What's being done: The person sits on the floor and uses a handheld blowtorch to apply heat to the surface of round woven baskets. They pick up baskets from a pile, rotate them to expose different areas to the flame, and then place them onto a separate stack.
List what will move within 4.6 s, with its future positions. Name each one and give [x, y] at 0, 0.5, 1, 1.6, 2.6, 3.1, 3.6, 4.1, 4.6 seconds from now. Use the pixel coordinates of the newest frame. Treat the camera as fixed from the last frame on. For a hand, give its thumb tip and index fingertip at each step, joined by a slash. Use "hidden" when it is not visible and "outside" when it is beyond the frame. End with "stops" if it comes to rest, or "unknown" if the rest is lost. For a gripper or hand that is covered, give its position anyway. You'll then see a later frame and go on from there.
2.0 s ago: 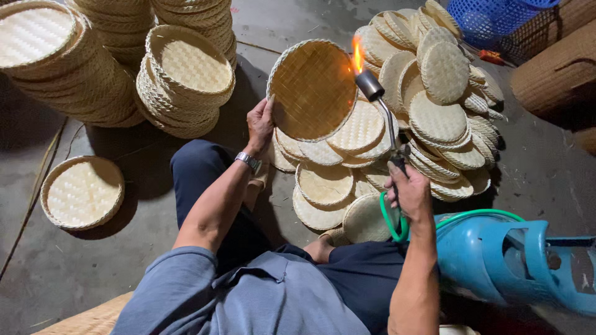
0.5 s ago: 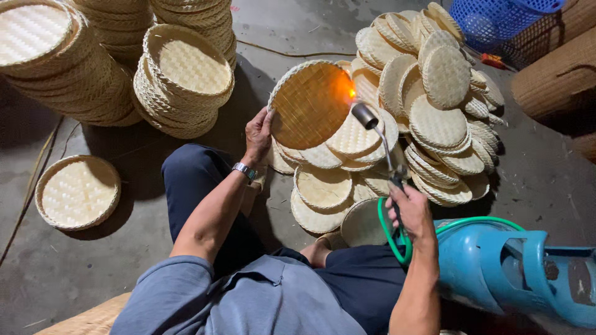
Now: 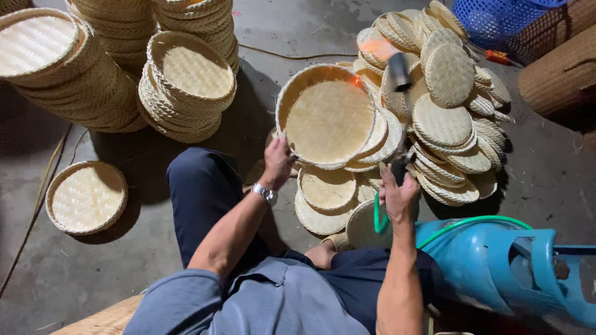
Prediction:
gas blowtorch: [404, 126] [443, 119] [390, 140] [369, 138] [409, 121] [419, 121] [362, 154] [373, 147] [369, 160]
round woven basket: [326, 115] [356, 149] [331, 135] [317, 118] [336, 128] [349, 157] [325, 137] [319, 126] [304, 88]
left hand: [284, 134]/[290, 138] [299, 142]/[299, 132] [297, 136]/[298, 136] [285, 132]/[285, 124] [305, 169]/[305, 150] [294, 124]/[297, 113] [298, 129]/[298, 124] [283, 127]/[285, 122] [270, 105]/[268, 101]
right hand: [383, 168]/[386, 171] [403, 163]/[412, 161] [396, 182]/[393, 189] [376, 176]/[375, 177] [373, 164]/[383, 173] [395, 169]/[402, 165] [376, 190]/[380, 199] [379, 184]/[381, 196] [379, 195]/[384, 202]

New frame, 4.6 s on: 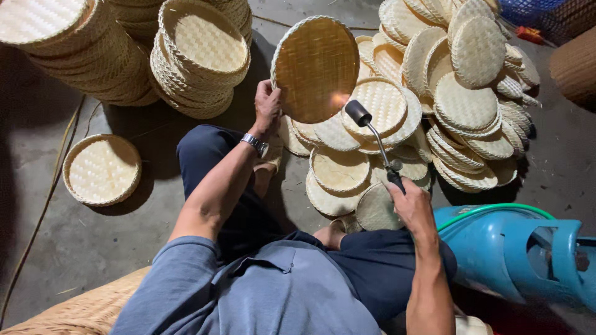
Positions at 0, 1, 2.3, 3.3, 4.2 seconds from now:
gas blowtorch: [381, 147] [403, 137] [416, 147] [381, 133] [358, 150]
round woven basket: [316, 70] [316, 82] [302, 68] [313, 102] [309, 69]
left hand: [279, 87]/[278, 83] [277, 66]/[278, 63] [307, 50]/[321, 46] [292, 84]/[297, 85] [266, 74]/[273, 67]
right hand: [389, 184]/[393, 192] [412, 171]/[408, 181] [424, 185]/[422, 203] [392, 169]/[390, 185] [372, 187]/[372, 193]

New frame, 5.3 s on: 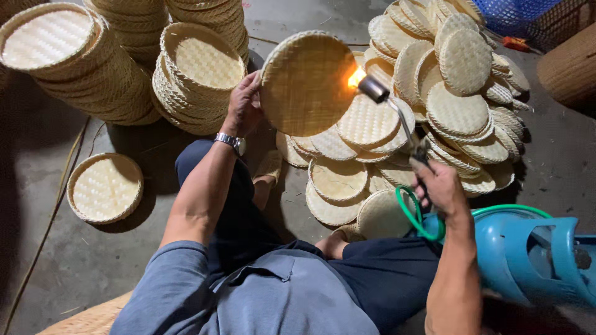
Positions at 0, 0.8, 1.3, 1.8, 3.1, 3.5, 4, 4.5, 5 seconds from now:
gas blowtorch: [406, 128] [402, 123] hidden hidden [460, 118] [430, 148] [415, 154] [415, 159] [422, 150]
round woven basket: [309, 84] [294, 55] [67, 141] [92, 203] stops
round woven basket: [369, 120] [369, 120] [369, 120] [369, 120] [372, 116] [356, 95] [340, 78] [333, 85] [336, 107]
left hand: [256, 79]/[264, 73] [248, 69]/[252, 56] [100, 167]/[92, 155] [170, 206]/[143, 193] [354, 139]/[353, 145] [338, 126]/[337, 129] [313, 109]/[306, 112] [295, 104]/[289, 105] [294, 112]/[288, 111]

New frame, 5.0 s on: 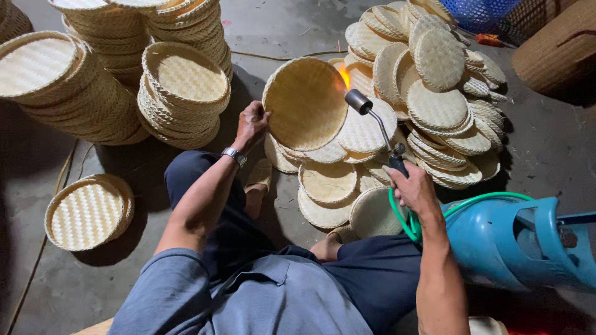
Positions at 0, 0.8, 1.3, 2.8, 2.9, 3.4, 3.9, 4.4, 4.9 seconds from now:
gas blowtorch: [386, 137] [381, 137] [406, 116] [348, 164] [350, 160] [358, 135] [371, 163] [376, 163] [351, 149]
round woven basket: [305, 104] [312, 109] [339, 140] [283, 92] [286, 94] [302, 114] [298, 139] [308, 134] [289, 119]
left hand: [269, 112]/[263, 112] [279, 131]/[278, 131] [305, 175]/[302, 171] [252, 112]/[251, 108] [253, 111]/[253, 108] [268, 117]/[269, 112] [281, 141]/[282, 120] [281, 131]/[277, 128] [263, 107]/[266, 108]
right hand: [388, 169]/[392, 180] [374, 177]/[376, 186] [370, 159]/[383, 161] [365, 192]/[367, 198] [366, 186]/[369, 192] [366, 169]/[366, 180] [384, 194]/[382, 206] [384, 193]/[383, 207] [366, 182]/[365, 197]

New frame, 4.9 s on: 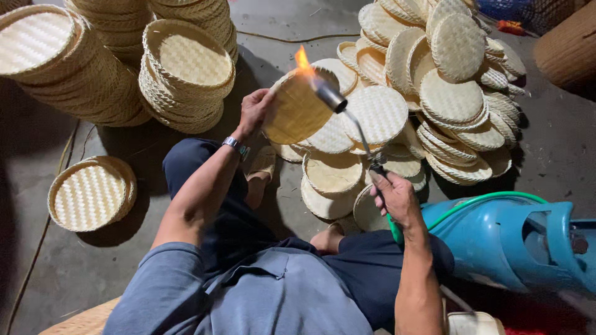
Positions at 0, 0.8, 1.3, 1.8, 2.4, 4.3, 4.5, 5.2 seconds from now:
gas blowtorch: [363, 140] [346, 138] [335, 145] [384, 121] [388, 136] hidden [424, 121] [462, 115]
round woven basket: [300, 105] [308, 95] [305, 89] [306, 87] [307, 89] [90, 185] stops
left hand: [273, 92]/[276, 93] [270, 96]/[278, 95] [269, 96]/[275, 90] [261, 94]/[270, 85] [256, 91]/[269, 84] [145, 154]/[98, 147] [195, 132]/[165, 112] [330, 158]/[322, 156]
right hand: [377, 174]/[375, 190] [362, 174]/[360, 186] [356, 184]/[354, 193] [393, 157]/[391, 174] [400, 167]/[398, 185] unknown

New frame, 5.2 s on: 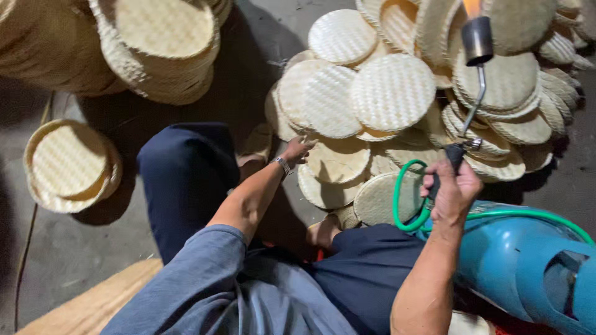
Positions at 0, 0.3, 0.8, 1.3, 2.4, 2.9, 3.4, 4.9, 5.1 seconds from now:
gas blowtorch: [473, 114] [458, 97] [412, 118] [387, 139] [358, 145] [372, 142] [369, 131] [414, 117] [401, 123]
round woven basket: [332, 101] [318, 102] [318, 85] [273, 59] [253, 64] [231, 79] [243, 89] [326, 167] [318, 188]
left hand: [317, 141]/[310, 136] [313, 125]/[314, 130] [300, 96]/[301, 96] [220, 69]/[229, 55] [218, 85]/[222, 65] [238, 112]/[236, 102] [249, 144]/[255, 132] [296, 161]/[288, 126] [284, 124]/[283, 107]
right hand: [442, 159]/[438, 163] [430, 151]/[426, 155] [408, 160]/[402, 170] [394, 187]/[390, 202] [368, 192]/[368, 206] [386, 198]/[384, 211] [375, 176]/[377, 189] [376, 177]/[388, 177] [379, 185]/[385, 183]

